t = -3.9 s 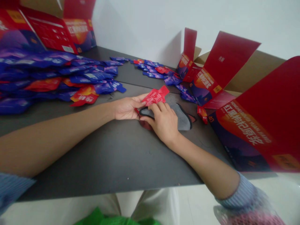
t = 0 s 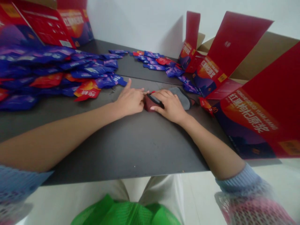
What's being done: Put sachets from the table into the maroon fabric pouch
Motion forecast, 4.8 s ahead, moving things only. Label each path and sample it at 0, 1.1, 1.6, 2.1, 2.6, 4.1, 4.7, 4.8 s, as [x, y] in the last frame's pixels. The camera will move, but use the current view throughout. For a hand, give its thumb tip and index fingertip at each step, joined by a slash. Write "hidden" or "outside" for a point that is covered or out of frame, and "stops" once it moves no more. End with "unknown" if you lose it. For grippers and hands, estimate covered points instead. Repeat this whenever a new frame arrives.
maroon and grey fabric pouch: [168, 99] [173, 101] [177, 101] [182, 93] [180, 101] [170, 100] [170, 94] [165, 103]
red sachet: hidden [145, 102] [159, 102] [169, 102] hidden [152, 119] [154, 112] [152, 118]
left hand: [143, 101]/[150, 97] [151, 108]/[150, 103] [149, 108]/[151, 103] [153, 115]/[161, 106] [164, 118]/[154, 116] [156, 122]/[150, 97] [155, 119]/[150, 97] [154, 120]/[150, 97]
right hand: [148, 108]/[149, 96] [156, 107]/[156, 99] [173, 107]/[171, 99] [178, 97]/[180, 92] [159, 105]/[162, 99] [152, 112]/[151, 102] [159, 103]/[158, 91] [152, 115]/[148, 99]

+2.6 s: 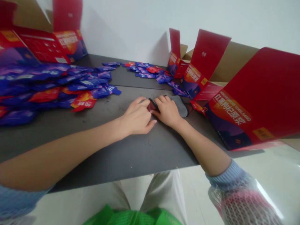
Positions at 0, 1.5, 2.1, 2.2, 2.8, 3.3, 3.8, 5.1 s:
maroon and grey fabric pouch: [170, 105] [160, 105] [159, 100] [156, 108] [163, 102] [156, 103] [162, 105] [162, 100]
red sachet: hidden [146, 124] [147, 117] [146, 122] [147, 117] [148, 118] [147, 120] [148, 117]
left hand: [156, 122]/[148, 120] [150, 126]/[143, 103] [149, 124]/[142, 103] [148, 124]/[143, 103] [149, 125]/[143, 102] [150, 125]/[143, 103] [150, 125]/[143, 103] [149, 124]/[145, 106]
right hand: [151, 110]/[153, 104] [145, 117]/[143, 108] [150, 108]/[149, 97] [144, 119]/[140, 106] [152, 109]/[150, 99] [149, 109]/[151, 100] [143, 113]/[146, 104] [149, 103]/[153, 99]

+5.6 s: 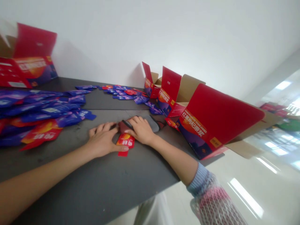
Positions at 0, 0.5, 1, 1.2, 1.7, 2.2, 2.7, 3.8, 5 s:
maroon and grey fabric pouch: [138, 124] [138, 125] [142, 122] [139, 122] [146, 123] [148, 123] [148, 123] [150, 154] [161, 158]
red sachet: [126, 141] [124, 143] [124, 141] [123, 142] [126, 139] [34, 171] hidden outside outside
red sachet: [172, 123] [172, 123] [172, 123] [172, 123] [172, 123] [172, 123] [172, 123] [172, 123] [99, 144]
left hand: [127, 147]/[122, 128] [125, 146]/[120, 130] [125, 148]/[123, 132] [124, 149]/[122, 131] [119, 143]/[116, 141] [1, 197]/[5, 199] unknown
right hand: [123, 132]/[127, 123] [123, 133]/[123, 125] [128, 128]/[128, 123] [127, 132]/[126, 128] [131, 126]/[133, 122] [133, 126]/[135, 121] [134, 127]/[134, 121] [139, 180]/[139, 166] [155, 170]/[155, 162]

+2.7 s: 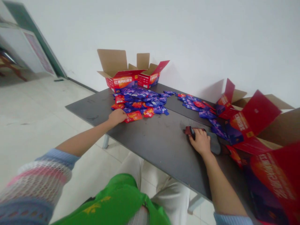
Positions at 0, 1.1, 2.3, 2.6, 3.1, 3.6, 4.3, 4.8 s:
maroon and grey fabric pouch: [204, 137] [195, 160] [204, 170] [204, 143] [179, 133] [201, 132] [193, 131] [201, 132]
red sachet: [235, 155] [235, 155] [167, 132] [172, 134] [166, 137] [174, 134] [174, 130] [176, 127]
right hand: [190, 134]/[192, 129] [180, 167]/[184, 160] [195, 171]/[197, 167] [199, 143]/[200, 139] [167, 132]/[171, 127] [189, 126]/[195, 125] [182, 130]/[178, 125] [194, 129]/[191, 121]

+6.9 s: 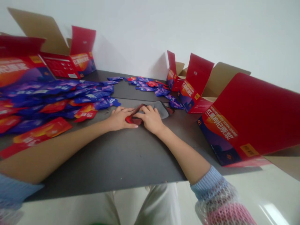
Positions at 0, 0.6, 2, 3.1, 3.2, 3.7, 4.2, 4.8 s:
maroon and grey fabric pouch: [151, 112] [149, 111] [157, 113] [165, 116] [167, 116] [150, 118] [167, 114] [153, 115]
red sachet: [131, 120] [130, 120] [132, 116] [136, 116] [138, 115] [130, 119] [142, 118] [137, 123]
right hand: [139, 117]/[133, 116] [142, 116]/[132, 110] [141, 119]/[138, 111] [143, 113]/[150, 113] [148, 111]/[155, 113] [131, 127]/[133, 116] [149, 112]/[154, 110] [138, 127]/[138, 121]

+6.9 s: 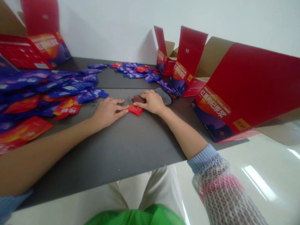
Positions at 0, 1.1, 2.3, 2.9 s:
maroon and grey fabric pouch: [154, 97] [148, 100] [147, 100] [161, 97]
right hand: [134, 104]/[140, 102] [130, 111]/[135, 108] [131, 112]/[132, 106] [141, 99]/[146, 96]

